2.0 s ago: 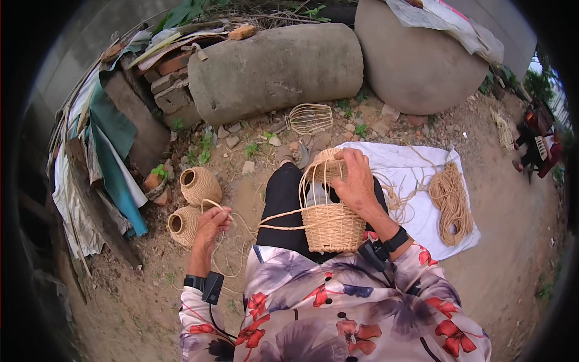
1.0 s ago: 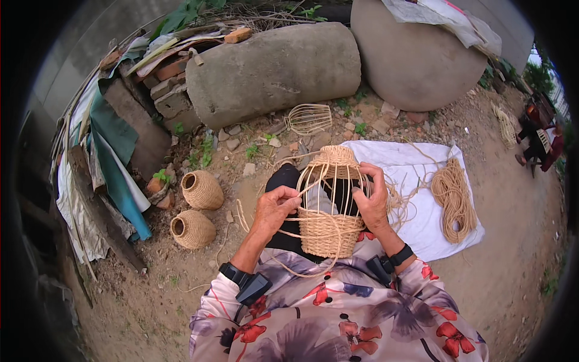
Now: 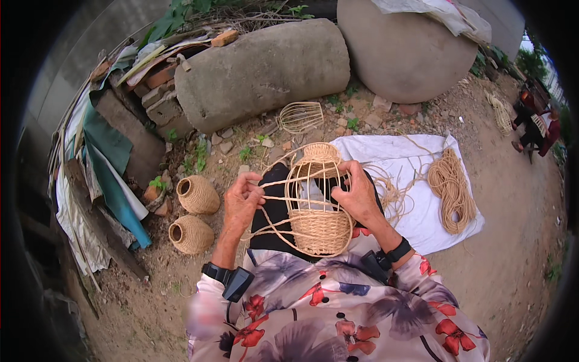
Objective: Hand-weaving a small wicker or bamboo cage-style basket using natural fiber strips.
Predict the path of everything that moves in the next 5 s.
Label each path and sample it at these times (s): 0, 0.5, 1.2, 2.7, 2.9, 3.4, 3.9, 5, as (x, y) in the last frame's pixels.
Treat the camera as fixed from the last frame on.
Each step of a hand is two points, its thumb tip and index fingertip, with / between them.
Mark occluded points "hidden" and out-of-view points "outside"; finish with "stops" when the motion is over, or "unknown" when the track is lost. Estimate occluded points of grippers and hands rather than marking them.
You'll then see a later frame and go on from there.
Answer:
fiber weaving strand: (273, 184) (231, 172) (235, 233) (276, 165) (284, 196) (296, 184) (297, 182) (248, 192)
left hand: (260, 191)/(260, 178) (199, 195)/(194, 181) (220, 214)/(219, 210) (299, 189)/(296, 178) (280, 202)/(280, 203) (293, 193)/(293, 189) (290, 190)/(292, 187) (239, 208)/(236, 209)
right hand: (335, 189)/(342, 170) (335, 189)/(341, 171) (337, 189)/(343, 172) (345, 193)/(349, 179) (346, 193)/(349, 179) (352, 196)/(352, 183) (352, 192)/(355, 180) (333, 191)/(337, 172)

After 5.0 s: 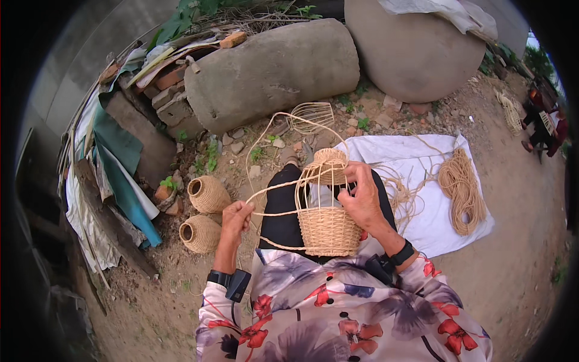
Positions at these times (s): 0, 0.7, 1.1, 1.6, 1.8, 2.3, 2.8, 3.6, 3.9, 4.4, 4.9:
fiber weaving strand: (258, 193) (293, 167) (301, 164) (275, 192) (278, 199) (256, 208) (293, 211) (288, 194) (229, 241) (293, 215) (282, 182)
left hand: (248, 208)/(246, 209) (306, 186)/(305, 187) (303, 192)/(298, 177) (265, 201)/(259, 195) (262, 208)/(260, 197) (245, 216)/(247, 220) (300, 199)/(293, 196) (270, 203)/(267, 203) (256, 205)/(256, 209) (278, 218)/(291, 221) (304, 197)/(302, 197)
right hand: (342, 192)/(346, 174) (351, 191)/(353, 175) (350, 190)/(353, 173) (352, 190)/(354, 174) (353, 189)/(358, 173) (356, 189)/(360, 173) (355, 189)/(358, 173) (358, 188)/(361, 174) (357, 187)/(360, 172) (321, 182)/(320, 169) (344, 186)/(342, 184)

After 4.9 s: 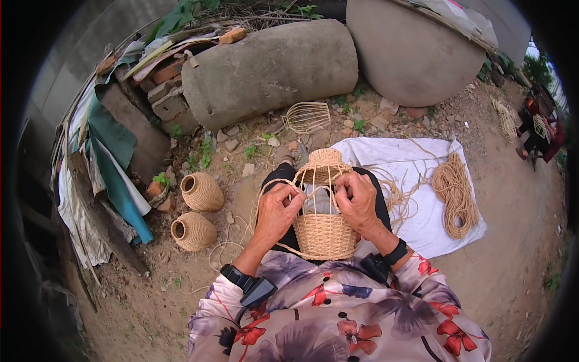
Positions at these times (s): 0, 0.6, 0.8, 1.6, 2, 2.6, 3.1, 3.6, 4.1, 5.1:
partly woven wicker basket: (325, 208) (327, 208) (326, 209) (326, 208) (325, 208) (328, 209) (329, 209) (328, 207) (328, 209) (376, 148)
fiber weaving strand: (280, 181) (284, 173) (284, 167) (293, 194) (290, 197) (305, 183) (277, 198) (235, 212) (299, 208) (336, 197)
left hand: (302, 197)/(300, 197) (304, 198)/(306, 194) (304, 194)/(307, 191) (285, 205)/(288, 188) (282, 206)/(289, 206) (303, 191)/(301, 183) (260, 209)/(256, 201) (200, 245)/(197, 234) (287, 209)/(286, 207) (326, 185)/(345, 211)
right hand: (343, 187)/(341, 185) (341, 188)/(340, 185) (340, 188)/(339, 186) (345, 187)/(344, 179) (346, 190)/(344, 181) (355, 193)/(354, 188) (358, 190)/(357, 185) (363, 183)/(366, 175) (331, 180)/(332, 168) (400, 157)/(405, 152)

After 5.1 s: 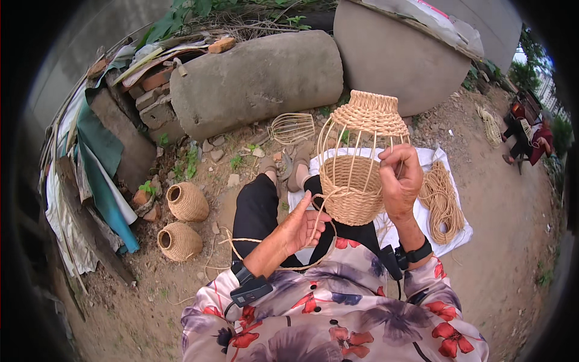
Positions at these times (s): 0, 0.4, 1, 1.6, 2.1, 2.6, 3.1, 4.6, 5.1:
partly woven wicker basket: (360, 158) (353, 176) (325, 202) (323, 205) (322, 202) (320, 204) (316, 206) (308, 204) (307, 205)
fiber weaving strand: (321, 206) (307, 210) (293, 167) (311, 161) (286, 189) (286, 188) (308, 193) (284, 192) (269, 199)
left hand: (311, 195)/(330, 221) (309, 197)/(311, 200) (307, 187)/(305, 187) (311, 188)/(308, 182) (278, 200)/(277, 202) (281, 200)/(281, 205) (300, 195)/(300, 190) (272, 194)/(279, 203) (259, 208)/(267, 212)
right hand: (384, 167)/(389, 162) (376, 177)/(381, 172) (349, 192)/(355, 187) (344, 194)/(348, 185) (354, 197)/(356, 181) (357, 197)/(355, 184) (348, 202)/(345, 188) (336, 203)/(346, 184) (325, 203)/(334, 180)

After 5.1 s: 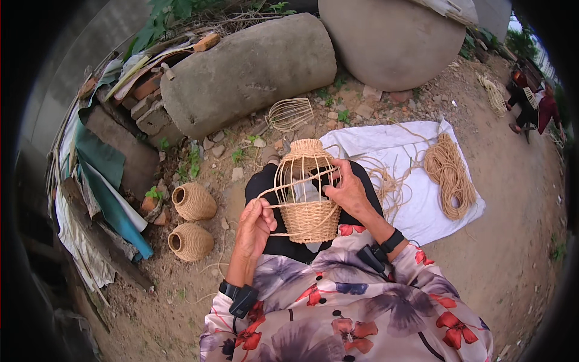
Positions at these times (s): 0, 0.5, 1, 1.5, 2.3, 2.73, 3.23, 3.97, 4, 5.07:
fiber weaving strand: (268, 191) (240, 197) (239, 201) (251, 192) (216, 198) (234, 199) (214, 182) (268, 156) (268, 154) (291, 178)
left hand: (258, 201)/(266, 205) (226, 210)/(231, 208) (258, 195)/(270, 195) (240, 195)/(249, 198) (187, 196)/(193, 196) (272, 229)/(275, 232) (250, 190)/(248, 188) (293, 184)/(289, 176) (294, 186)/(289, 176) (288, 186)/(288, 185)
right hand: (326, 189)/(334, 164) (324, 189)/(332, 167) (325, 188)/(334, 166) (318, 192)/(337, 159) (304, 200)/(317, 159) (305, 201)/(319, 160) (305, 199)/(319, 157) (305, 200)/(317, 160) (305, 200)/(317, 161) (323, 184)/(332, 158)

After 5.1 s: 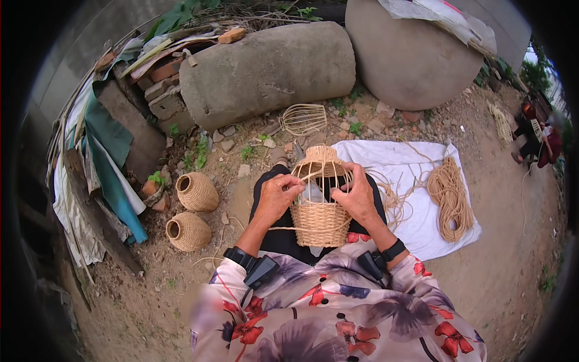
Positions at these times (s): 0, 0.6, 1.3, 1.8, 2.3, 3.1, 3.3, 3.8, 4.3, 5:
fiber weaving strand: (307, 179) (292, 181) (272, 190) (289, 167) (278, 191) (305, 188) (284, 187) (273, 169) (297, 165) (291, 183)
left hand: (301, 188)/(301, 186) (292, 191)/(287, 178) (256, 200)/(254, 200) (293, 187)/(295, 186) (269, 199)/(266, 187) (290, 196)/(290, 190) (274, 189)/(273, 186) (273, 186)/(276, 189) (295, 186)/(297, 182) (279, 185)/(278, 172)
right hand: (335, 190)/(346, 166) (338, 190)/(346, 168) (340, 193)/(347, 171) (346, 196)/(349, 176) (346, 192)/(350, 174) (351, 197)/(351, 178) (353, 198)/(351, 180) (355, 200)/(354, 181) (361, 192)/(366, 179) (338, 181)/(346, 161)

